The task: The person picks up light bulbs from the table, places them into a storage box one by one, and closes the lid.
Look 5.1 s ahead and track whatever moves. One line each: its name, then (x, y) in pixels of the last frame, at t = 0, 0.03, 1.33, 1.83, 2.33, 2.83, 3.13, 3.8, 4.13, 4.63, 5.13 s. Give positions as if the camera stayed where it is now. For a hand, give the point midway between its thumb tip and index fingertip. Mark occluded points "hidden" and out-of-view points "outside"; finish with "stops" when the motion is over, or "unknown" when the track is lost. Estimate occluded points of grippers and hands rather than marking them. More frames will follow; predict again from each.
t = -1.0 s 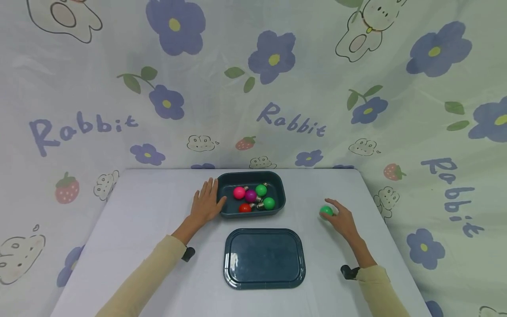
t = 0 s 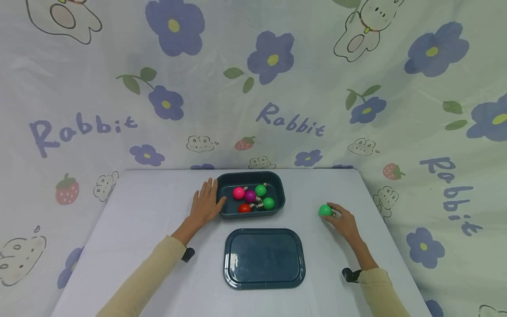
green light bulb: (325, 210) (325, 210) (281, 191) (256, 192) (240, 194) (237, 198) (236, 199) (235, 200) (226, 203) stops
right hand: (319, 211) (319, 211) (274, 191) (247, 192) (230, 194) (226, 198) (225, 199) (225, 201) (226, 199) (232, 191) (246, 190)

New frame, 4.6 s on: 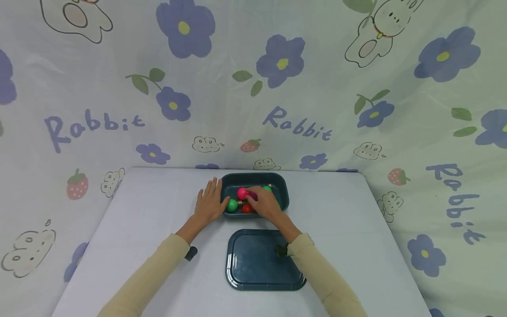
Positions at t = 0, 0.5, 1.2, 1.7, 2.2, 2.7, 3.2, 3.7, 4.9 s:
dark teal box lid: (266, 260) (266, 260) (266, 260) (266, 260) (266, 260) (267, 260) (264, 258) (263, 244) (263, 218)
left hand: (215, 189) (215, 189) (212, 194) (218, 235) (220, 251) (221, 253) (221, 248) (219, 233) (219, 206)
right hand: (237, 194) (252, 194) (277, 213) (291, 238) (299, 259) (295, 260) (293, 254) (293, 238) (293, 214)

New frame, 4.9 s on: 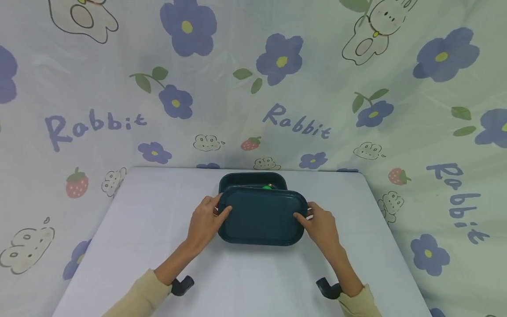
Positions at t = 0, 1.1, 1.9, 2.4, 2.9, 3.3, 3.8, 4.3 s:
dark teal box lid: (262, 216) (260, 197) (261, 194) (259, 193) (257, 191) stops
left hand: (219, 203) (210, 192) (212, 197) stops
right hand: (293, 212) (294, 199) (296, 194) (291, 195) (287, 193) (283, 195) (280, 197) (278, 199)

